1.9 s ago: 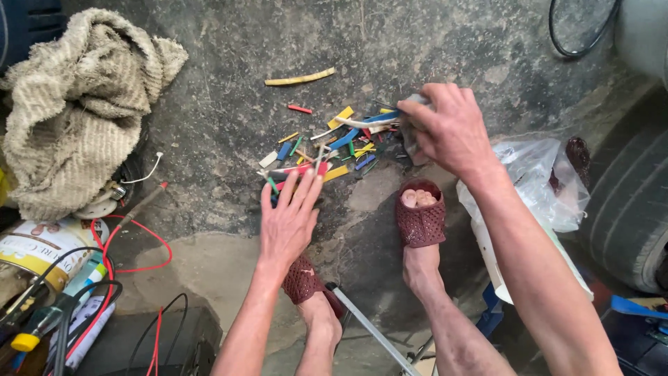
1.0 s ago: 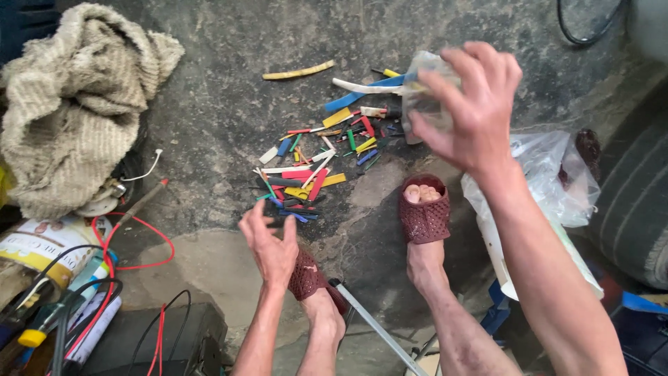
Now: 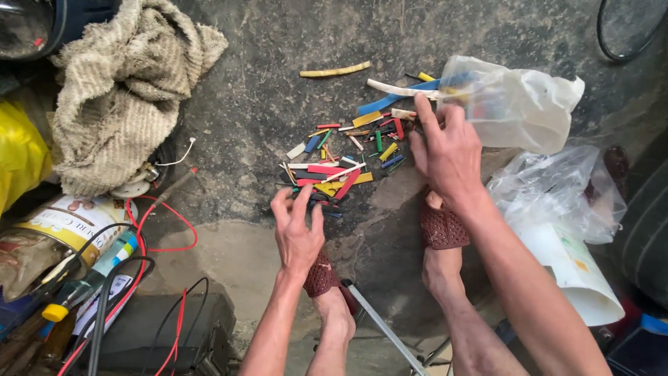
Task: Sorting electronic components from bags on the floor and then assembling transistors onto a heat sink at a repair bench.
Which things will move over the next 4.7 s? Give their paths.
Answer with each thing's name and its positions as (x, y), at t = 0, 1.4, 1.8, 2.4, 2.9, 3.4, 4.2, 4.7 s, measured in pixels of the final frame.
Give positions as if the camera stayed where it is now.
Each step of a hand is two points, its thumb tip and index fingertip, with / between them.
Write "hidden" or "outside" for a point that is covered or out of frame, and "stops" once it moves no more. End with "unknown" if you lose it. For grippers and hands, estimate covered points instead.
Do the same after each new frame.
translucent plastic bag of tubing: (507, 104) (506, 115) (495, 92) (514, 66) stops
pile of colorful heat-shrink tubing pieces: (339, 159) (339, 159) (355, 146) (354, 152) (343, 162) stops
small dark piece of heat-shrink tubing: hidden hidden hidden hidden hidden (402, 288) outside outside
left hand: (318, 206)/(312, 185) (341, 186)/(343, 176) (370, 160)/(392, 126) (342, 177)/(343, 166) (350, 234)/(349, 224) (396, 304)/(397, 279) unknown
right hand: (418, 132)/(415, 104) (514, 132)/(530, 106) (523, 101)/(531, 77) (462, 136)/(455, 136) (430, 138)/(436, 138) (412, 291)/(411, 285) outside outside

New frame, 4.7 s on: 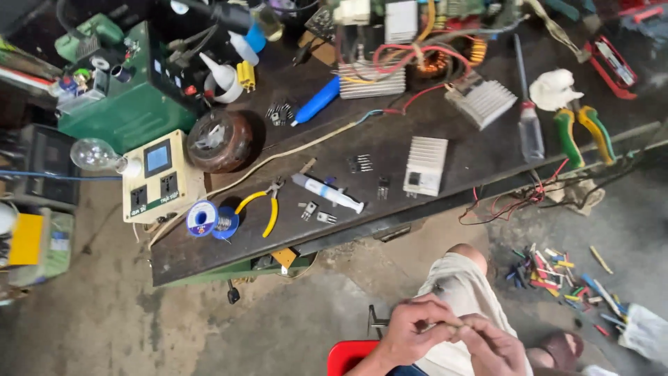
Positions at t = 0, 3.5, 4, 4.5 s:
metal scissors: hidden hidden (545, 271) (518, 327)
left hand: (456, 328)/(460, 321) (469, 171)/(473, 163) (534, 216)/(531, 215) (520, 267)/(522, 265)
right hand: (465, 332)/(455, 335) outside (549, 335)/(532, 320) (494, 369)/(488, 365)

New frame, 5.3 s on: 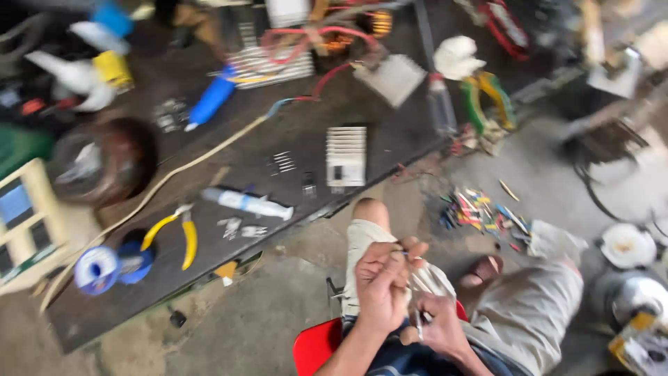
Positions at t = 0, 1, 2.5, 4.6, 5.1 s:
metal scissors: (415, 311) (411, 288) (405, 289) (439, 259) (422, 250)
small dark piece of heat-shrink tubing: (403, 253) (403, 258) (397, 262) (438, 207) (418, 209)
left hand: (401, 256)/(402, 254) (396, 259)/(400, 249) (393, 264)/(395, 247) (437, 212)/(435, 208) (418, 214)/(416, 208)
right hand: (403, 335)/(418, 323) (398, 325)/(429, 319) (396, 327)/(430, 321) (417, 289)/(415, 280) (405, 274)/(420, 274)

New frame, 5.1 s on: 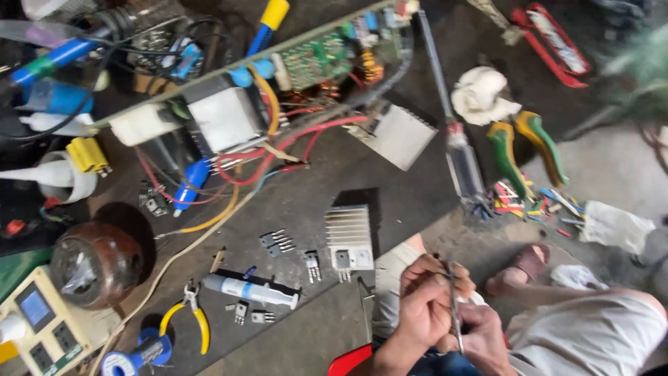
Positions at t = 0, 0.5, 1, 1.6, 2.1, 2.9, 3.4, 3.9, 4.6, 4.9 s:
metal scissors: (454, 308) (462, 308) (471, 335) outside outside outside outside outside outside outside
small dark piece of heat-shrink tubing: (446, 275) (453, 279) (454, 300) (456, 345) (401, 368) outside outside (391, 367) (375, 329) hidden
left hand: (446, 282)/(443, 274) (455, 288)/(450, 283) (538, 284)/(537, 273) (461, 353)/(446, 331) outside/(371, 312) outside outside (387, 372)/(382, 369) (369, 327)/(365, 315) (320, 306)/(312, 304)

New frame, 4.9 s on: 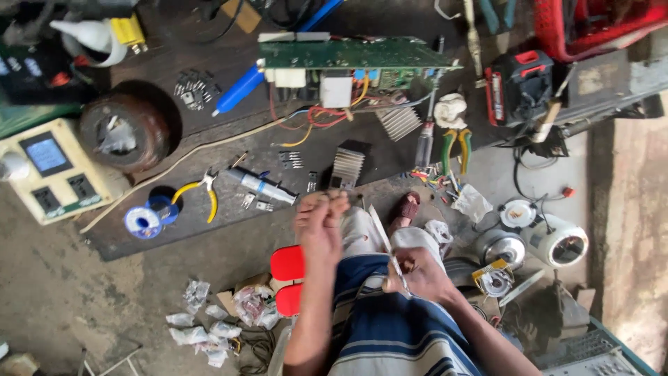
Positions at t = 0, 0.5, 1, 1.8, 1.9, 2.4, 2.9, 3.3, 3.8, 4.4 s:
metal scissors: (387, 247) (389, 161) (381, 155) stops
black three-legged transistor: (312, 180) (312, 180) (312, 180) (312, 180) (312, 180) (312, 180) (312, 180) (315, 189) (320, 205) (330, 209)
small dark piece of heat-shrink tubing: hidden hidden hidden hidden hidden (329, 219) (324, 210) (360, 208) (351, 213) (349, 211)
left hand: (330, 201)/(325, 199) (308, 195)/(305, 190) (293, 177)/(297, 167) (258, 172)/(266, 165) (254, 174)/(262, 166) (329, 220)/(328, 215) (301, 202)/(306, 195) (316, 179)/(309, 169) (316, 204)/(313, 193) (325, 211)/(320, 200)
right hand: (380, 280)/(397, 277) (392, 192)/(419, 185) (389, 180)/(398, 172) (385, 168)/(383, 166) (388, 173)/(386, 171) (329, 223)/(326, 212) (328, 211)/(328, 209) (362, 211)/(361, 206) (350, 213)/(349, 209) (351, 215)/(348, 212)

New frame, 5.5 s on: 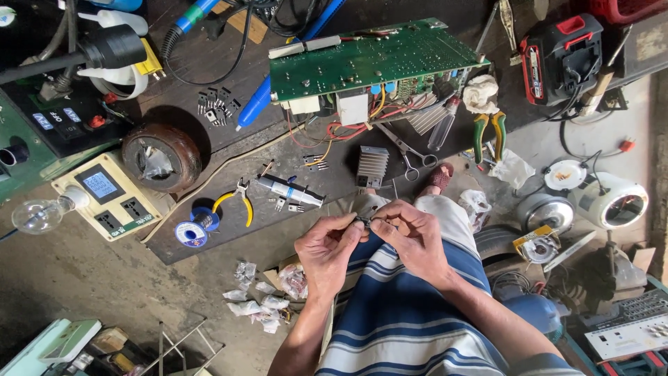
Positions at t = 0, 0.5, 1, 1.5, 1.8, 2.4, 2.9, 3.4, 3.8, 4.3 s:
left hand: (361, 226)/(356, 216) (358, 228)/(354, 219) (360, 233)/(355, 223) (357, 231)/(353, 222) (360, 229)/(357, 222) (352, 213)/(358, 209) (351, 214)/(357, 208) (354, 212)/(357, 207) stops
right hand: (375, 219)/(370, 222) (372, 226)/(371, 224) (375, 226)/(371, 231) (374, 229)/(371, 229) (377, 227)/(372, 228) (375, 230)/(379, 215) (374, 219)/(378, 209) (376, 213)/(378, 211) (383, 219)/(383, 215) (383, 214)/(384, 211)

